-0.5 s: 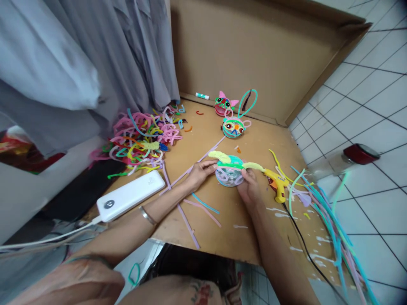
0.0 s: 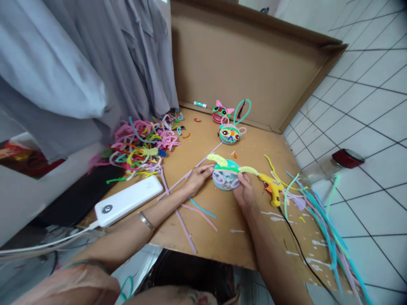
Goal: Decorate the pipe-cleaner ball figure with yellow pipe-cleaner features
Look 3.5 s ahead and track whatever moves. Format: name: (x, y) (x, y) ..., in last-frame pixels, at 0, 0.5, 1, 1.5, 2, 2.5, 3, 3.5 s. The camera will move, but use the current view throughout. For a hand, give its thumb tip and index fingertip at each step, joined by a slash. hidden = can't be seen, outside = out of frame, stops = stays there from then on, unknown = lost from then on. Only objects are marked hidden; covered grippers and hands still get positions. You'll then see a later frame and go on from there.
left hand: (217, 169)/(220, 167) (219, 170)/(220, 164) (216, 167)/(218, 162) (218, 169)/(219, 163) (220, 172)/(220, 159) (223, 174)/(215, 156) (222, 175)/(215, 157) (228, 179)/(219, 163)

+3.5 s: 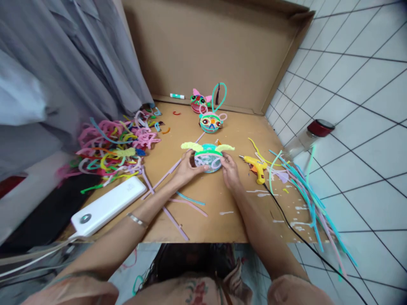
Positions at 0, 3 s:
right hand: (219, 157)/(220, 152) (230, 170)/(226, 164)

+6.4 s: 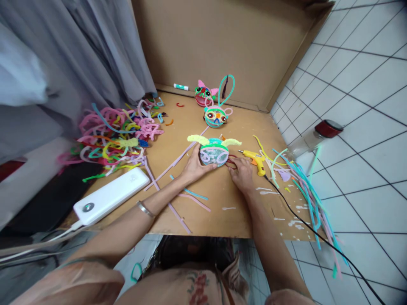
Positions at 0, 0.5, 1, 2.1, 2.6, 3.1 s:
right hand: (230, 168)/(228, 160) (229, 167)/(228, 161) (229, 167)/(229, 161) (227, 164)/(227, 156) (224, 165)/(225, 154) (225, 165)/(228, 151)

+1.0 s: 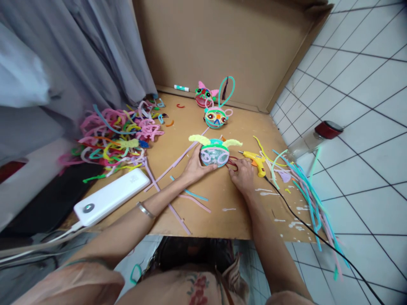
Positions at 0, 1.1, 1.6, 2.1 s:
right hand: (230, 168)/(230, 162) (227, 165)/(227, 157) (225, 166)/(226, 155) (225, 166)/(229, 152)

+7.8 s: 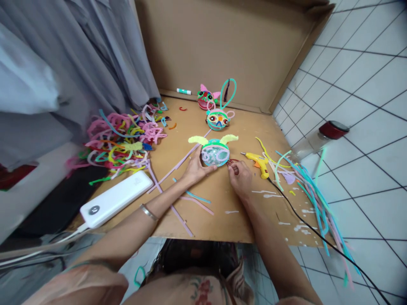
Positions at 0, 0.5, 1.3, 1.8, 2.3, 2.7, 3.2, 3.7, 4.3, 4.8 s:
short blue pipe cleaner: (193, 196) (193, 196) (193, 196) (193, 196) (199, 198) (190, 166) (204, 166) (195, 168) stops
short pink pipe cleaner: (196, 202) (196, 202) (196, 202) (196, 202) (199, 202) (194, 169) (203, 168) stops
right hand: (230, 167)/(230, 170) (232, 167)/(227, 168) (229, 166)/(226, 162) (219, 163)/(232, 149) (219, 162)/(230, 150) (219, 163)/(230, 151) (219, 163)/(230, 151) (221, 163)/(232, 150) (230, 161)/(236, 153) (233, 161)/(238, 154)

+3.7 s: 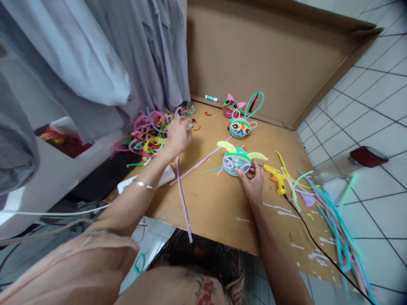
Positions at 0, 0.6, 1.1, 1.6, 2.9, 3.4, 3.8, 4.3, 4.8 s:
tangled pile of colourful pipe cleaners: (156, 134) (159, 133) (163, 136) (167, 140) (166, 133) (163, 131) (160, 131) (165, 132) (165, 132)
left hand: (190, 131)/(192, 124) (180, 149)/(182, 144) (155, 105)/(165, 104) (173, 129)/(165, 129) (163, 148)/(169, 150) unknown
right hand: (239, 170)/(250, 160) (248, 170)/(254, 163) (251, 170)/(256, 164) (252, 171)/(256, 165) (250, 171)/(254, 166) (252, 171)/(256, 167) (255, 171)/(255, 167) (255, 171)/(251, 171) (251, 171)/(248, 171)

